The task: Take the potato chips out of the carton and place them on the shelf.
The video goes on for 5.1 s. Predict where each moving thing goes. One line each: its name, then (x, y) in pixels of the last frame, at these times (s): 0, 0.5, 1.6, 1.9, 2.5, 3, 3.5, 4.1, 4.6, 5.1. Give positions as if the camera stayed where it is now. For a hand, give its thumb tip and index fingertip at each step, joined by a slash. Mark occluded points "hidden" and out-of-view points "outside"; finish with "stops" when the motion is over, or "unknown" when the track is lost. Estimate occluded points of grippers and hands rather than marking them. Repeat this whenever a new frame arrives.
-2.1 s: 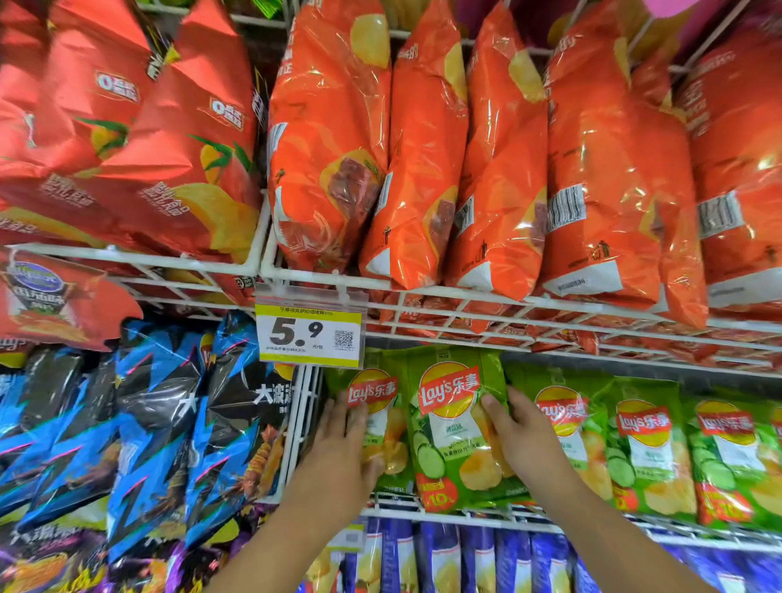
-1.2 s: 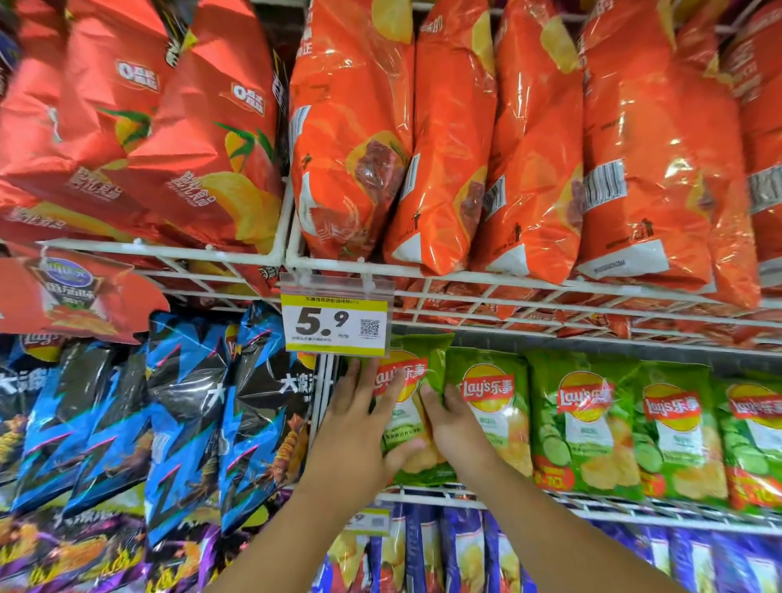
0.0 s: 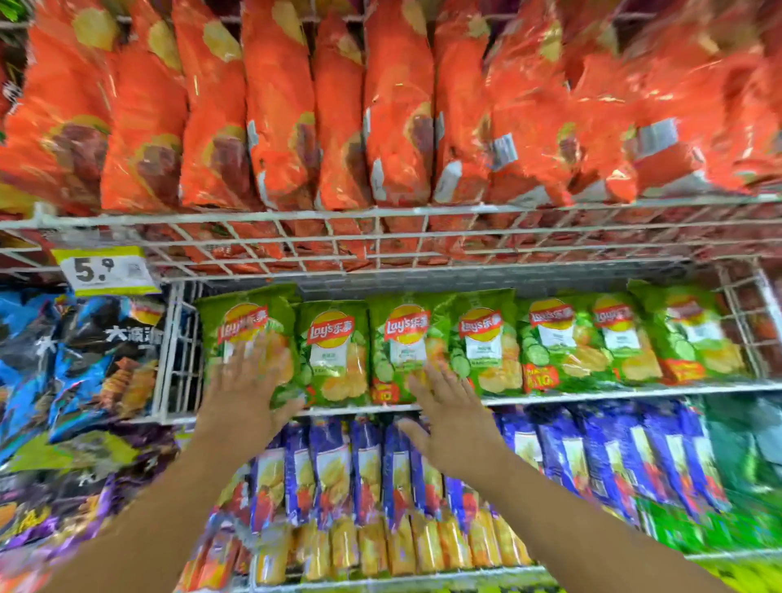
green Lay's cucumber chip bag: hidden outside outside outside outside outside outside outside outside (434, 504)
green Lay's cucumber chip bag: hidden outside outside outside outside outside outside outside (630, 565) (583, 466)
left hand: (310, 399)/(285, 363) (462, 592)/(423, 530) outside outside outside outside outside outside (442, 564)/(415, 538) (389, 468)/(359, 454)
right hand: (405, 420)/(414, 376) (540, 584)/(524, 517) outside outside outside outside outside outside (669, 542)/(649, 531) (631, 440)/(585, 427)

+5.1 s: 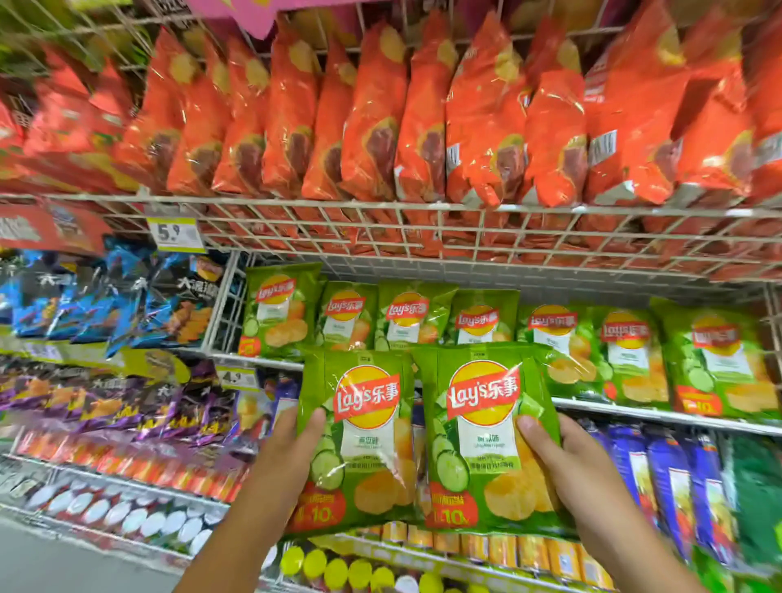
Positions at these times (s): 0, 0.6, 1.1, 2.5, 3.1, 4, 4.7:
green Lay's cucumber chip bag: (358, 438) (329, 330) (334, 319) stops
green Lay's cucumber chip bag: (489, 437) (424, 338) (404, 328) (392, 324) (401, 324) stops
left hand: (324, 400)/(318, 393) (297, 297)/(288, 305) (318, 301)/(302, 281) (344, 328)/(342, 287) (394, 385)/(386, 355) outside/(453, 550) outside
right hand: (520, 416)/(508, 408) (442, 316)/(440, 327) (412, 315)/(417, 314) (360, 330)/(383, 294) (432, 403)/(446, 374) outside outside

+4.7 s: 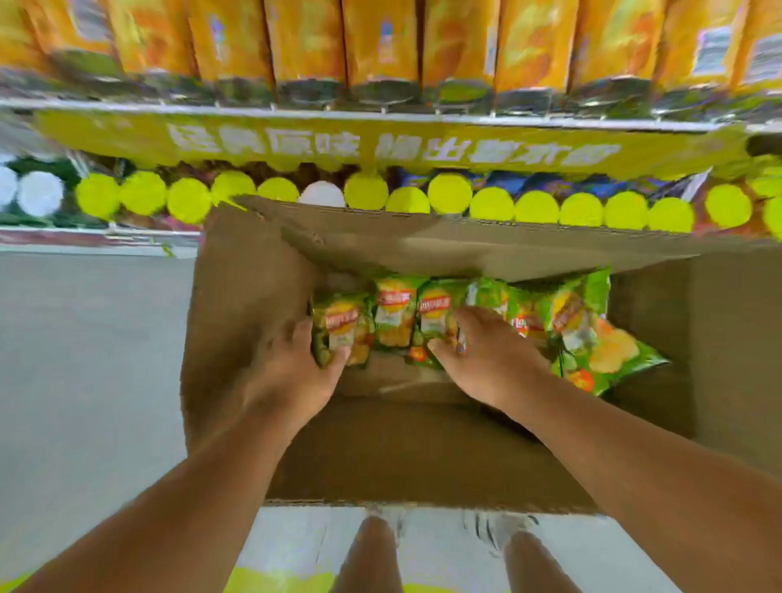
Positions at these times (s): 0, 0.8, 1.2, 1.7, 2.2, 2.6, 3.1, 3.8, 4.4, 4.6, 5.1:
green Lay's cucumber chip bag: (342, 328) (345, 328) (350, 337) (354, 335) (384, 339) hidden hidden hidden hidden hidden hidden
green Lay's cucumber chip bag: (395, 312) (389, 309) (388, 308) (415, 317) (515, 315) hidden hidden hidden hidden hidden hidden
left hand: (345, 338)/(310, 315) (349, 323)/(319, 317) (355, 324)/(335, 321) (358, 310)/(339, 307) (394, 293)/(366, 288) unknown
right hand: (431, 335)/(449, 302) (392, 294)/(419, 295) (386, 297)/(409, 297) (405, 303)/(424, 301) (520, 286)/(527, 280) unknown

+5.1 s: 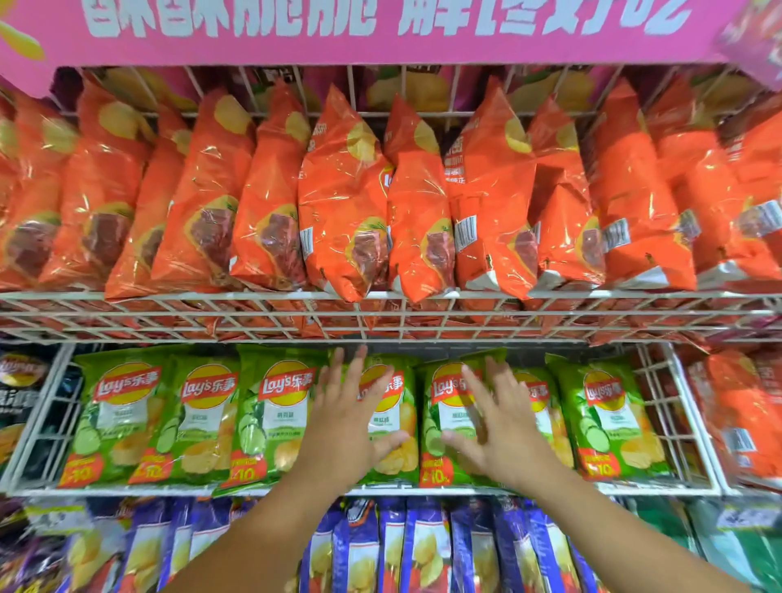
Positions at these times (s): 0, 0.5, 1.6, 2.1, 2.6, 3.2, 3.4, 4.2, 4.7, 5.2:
left hand: (408, 429)/(393, 365) (398, 436)/(381, 371) (413, 536)/(387, 474) outside outside outside outside outside outside outside
right hand: (442, 429)/(465, 366) (426, 435)/(446, 376) (466, 521)/(474, 455) outside outside outside outside outside outside outside

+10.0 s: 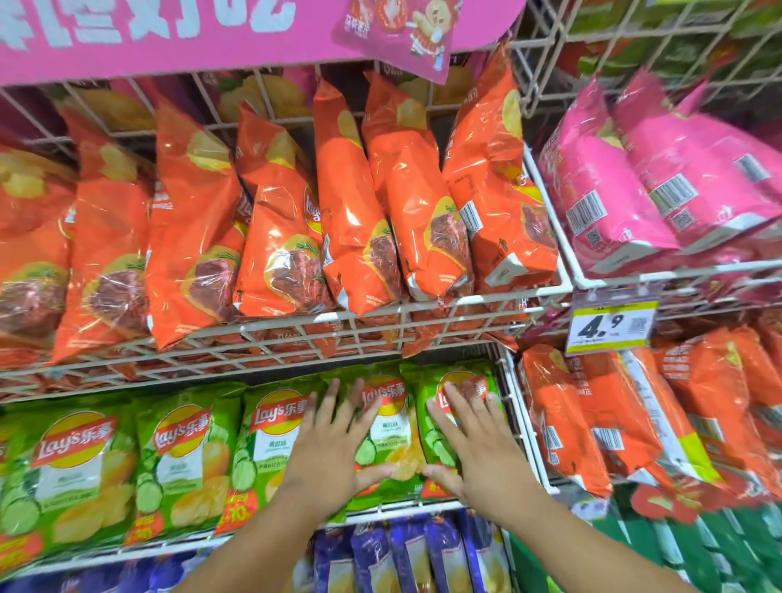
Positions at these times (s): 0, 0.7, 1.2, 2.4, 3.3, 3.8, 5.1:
green Lay's cucumber chip bag: (67, 474) (67, 474) (67, 474) (98, 473) (77, 470) stops
green Lay's cucumber chip bag: (183, 459) (183, 459) (186, 456) (184, 457) (178, 459) (189, 452) (169, 496)
green Lay's cucumber chip bag: (271, 450) (271, 450) (292, 430) (284, 445) stops
green Lay's cucumber chip bag: (381, 434) (378, 427) (378, 427) (378, 427) (358, 423) (386, 416) (368, 456)
left hand: (392, 465)/(375, 402) (343, 460)/(336, 410) (195, 512)/(199, 423) (92, 483)/(93, 427) (158, 498)/(173, 441) (210, 491)/(220, 440) outside
right hand: (425, 468)/(437, 411) (393, 464)/(413, 416) (228, 532)/(259, 466) (141, 503)/(185, 428) (310, 424)/(343, 393) (333, 438)/(365, 412) outside

